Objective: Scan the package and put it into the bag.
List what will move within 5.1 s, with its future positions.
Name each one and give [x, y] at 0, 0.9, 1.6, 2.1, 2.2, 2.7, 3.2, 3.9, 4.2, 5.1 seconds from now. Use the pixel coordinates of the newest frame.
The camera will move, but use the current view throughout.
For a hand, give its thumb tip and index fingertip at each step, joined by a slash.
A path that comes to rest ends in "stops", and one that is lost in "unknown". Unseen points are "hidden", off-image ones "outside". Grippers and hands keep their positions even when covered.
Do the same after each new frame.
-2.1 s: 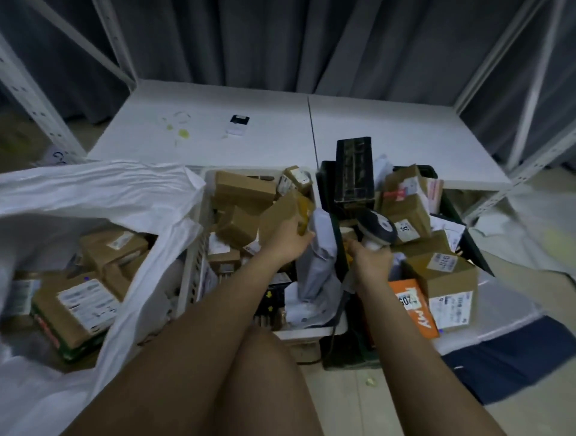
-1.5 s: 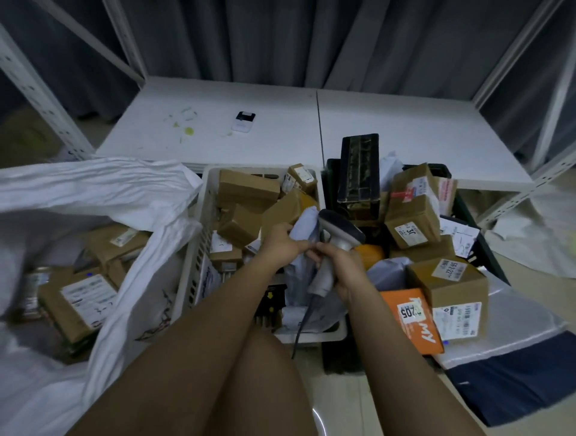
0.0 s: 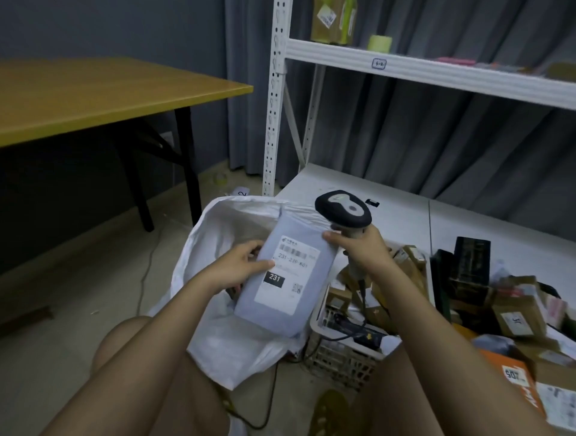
handheld barcode scanner: [345, 216] [312, 258] [346, 253] [403, 248] [417, 252] [464, 297] [454, 289] [456, 289] [453, 286] [426, 208]
blue-grey mailer labelled 231: [285, 274] [260, 244] [257, 251] [274, 268] stops
yellow-brown taped box: [409, 270] [409, 270] [409, 270] [409, 270] [409, 270] [411, 279] [410, 277] [388, 279] [397, 285] [340, 221]
left hand: [274, 260]/[273, 247] [249, 244]/[236, 236] [253, 244]/[242, 239] [307, 243]/[305, 228] [331, 243]/[333, 231] [407, 276]/[399, 267] [421, 286]/[411, 272] [400, 271]/[370, 262] [401, 265]/[376, 259] [325, 211]/[312, 207]
right hand: [326, 234]/[334, 218] [296, 277]/[307, 282] [327, 265]/[335, 275] [383, 257]/[390, 268] [399, 259]/[405, 268] [444, 293]/[450, 300] [437, 289]/[440, 296] [438, 289]/[443, 296] [436, 287]/[441, 293] [392, 216]/[401, 215]

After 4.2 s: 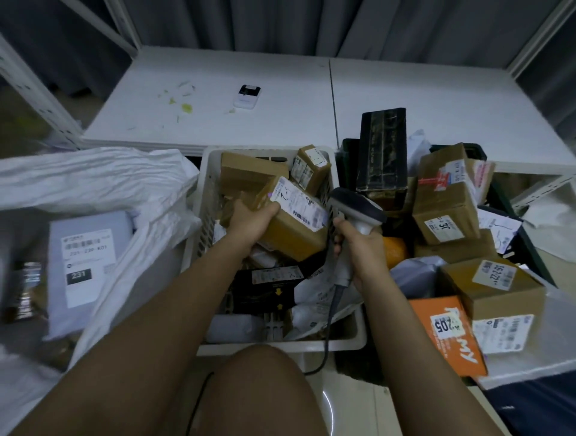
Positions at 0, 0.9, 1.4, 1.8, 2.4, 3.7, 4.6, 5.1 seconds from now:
handheld barcode scanner: [356, 213] [14, 144] outside outside outside [101, 309] [183, 207] [193, 179]
yellow-brown taped box: [292, 218] hidden hidden outside outside outside [78, 263] [97, 241]
large white woven sack: [85, 279] [85, 279] [85, 279] [85, 279] [85, 279] [85, 279] [80, 320] [46, 303]
left hand: [280, 199]/[249, 193] outside unknown
right hand: [335, 220]/[341, 231] outside/[10, 196] outside outside/[9, 306] outside [62, 331]/[76, 352] [157, 240]/[183, 230] [162, 210]/[180, 203]

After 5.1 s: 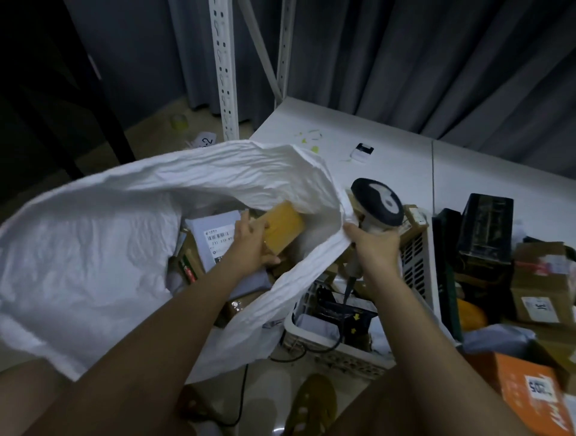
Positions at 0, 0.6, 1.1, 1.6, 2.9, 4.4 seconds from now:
handheld barcode scanner: [376, 209] [402, 218] [529, 284] [547, 357] [553, 124] [326, 167]
yellow-brown taped box: [277, 228] [288, 248] stops
white poly mailer: [383, 337] [383, 337] [383, 337] [411, 322] [370, 190] [218, 226]
large white woven sack: [176, 261] [185, 271] stops
left hand: [277, 261]/[266, 223] [295, 219]/[302, 205] [432, 262]/[440, 248] [431, 358]/[417, 338] [280, 140]/[271, 115] [178, 186]/[159, 121]
right hand: [347, 222]/[357, 221] [372, 227]/[379, 230] [489, 289]/[494, 296] [503, 359]/[516, 367] [444, 166]/[472, 151] [277, 209]/[298, 195]

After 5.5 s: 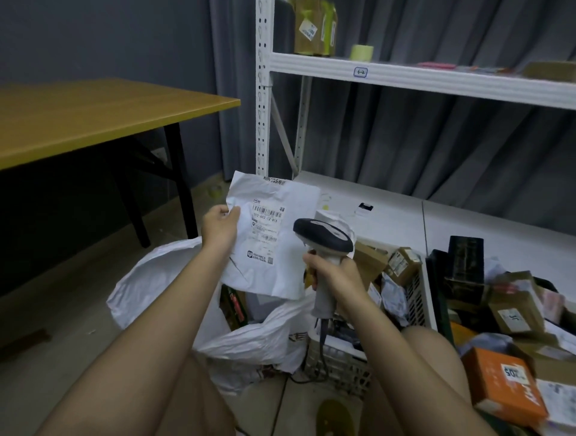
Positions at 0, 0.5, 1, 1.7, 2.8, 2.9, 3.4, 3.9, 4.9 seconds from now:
handheld barcode scanner: [323, 242] [319, 242] [335, 241] [393, 241] [443, 310] [440, 312] [416, 297] [428, 311] [419, 298]
white poly mailer: [268, 234] [266, 230] [243, 234] [259, 287] stops
orange box: [506, 385] [506, 385] [506, 385] [506, 385] [500, 366] [504, 365] [484, 339] [487, 341] [471, 341]
left hand: [235, 206]/[236, 211] [231, 204]/[231, 209] [210, 208]/[211, 214] [330, 238]/[331, 228] [440, 327]/[437, 314] [438, 329]/[434, 315] [418, 313]/[413, 300] [426, 327]/[424, 316] [418, 317]/[416, 306]
right hand: [305, 259]/[309, 265] [297, 255]/[308, 269] [312, 251]/[319, 259] [377, 251]/[375, 250] [474, 377]/[519, 364] [479, 370]/[525, 356] [470, 376]/[507, 325] [455, 347]/[483, 352] [469, 305]/[491, 313]

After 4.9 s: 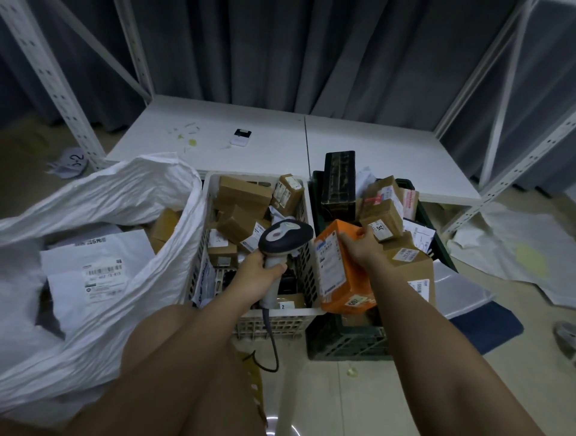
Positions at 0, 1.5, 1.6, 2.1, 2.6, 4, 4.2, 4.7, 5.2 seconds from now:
handheld barcode scanner: [284, 242] [278, 226] [281, 230] [281, 233] [276, 228] outside outside outside outside
orange box: [342, 267] [321, 232] [322, 233] [320, 232] [320, 227] [54, 256] [81, 281] [93, 282] [124, 260]
left hand: [285, 263]/[283, 251] [284, 244]/[270, 218] [284, 245]/[273, 220] [283, 250]/[274, 227] [280, 244]/[266, 220] outside outside outside outside
right hand: [339, 230]/[360, 229] [334, 220]/[354, 198] [335, 221]/[354, 199] [332, 220]/[352, 198] [332, 218]/[353, 194] [39, 255]/[72, 194] [60, 271]/[87, 222] [87, 268]/[91, 246] [130, 262]/[119, 233]

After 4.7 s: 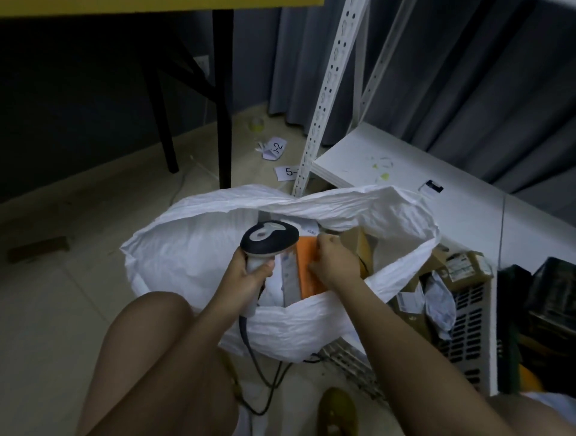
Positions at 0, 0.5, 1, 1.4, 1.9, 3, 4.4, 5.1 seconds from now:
handheld barcode scanner: [268, 243] [277, 251] [314, 258] [496, 249] [575, 337] [500, 305] [490, 247] [425, 285]
orange box: [302, 268] [329, 263] [325, 254] stops
long narrow cardboard box: [409, 301] [409, 301] [409, 301] [409, 301] [409, 301] [436, 273] [361, 264] [337, 213]
left hand: [272, 260]/[262, 239] [281, 270]/[272, 246] [325, 274]/[308, 250] [499, 278]/[483, 251] [518, 310]/[521, 310] [443, 265]/[418, 248] [305, 241]/[264, 200] [289, 214]/[256, 185]
right hand: [312, 258]/[319, 241] [342, 271]/[343, 242] [360, 277]/[353, 264] [494, 278]/[466, 258] [556, 340]/[542, 338] [489, 303]/[482, 308] [463, 260]/[477, 249] [387, 299]/[406, 317]

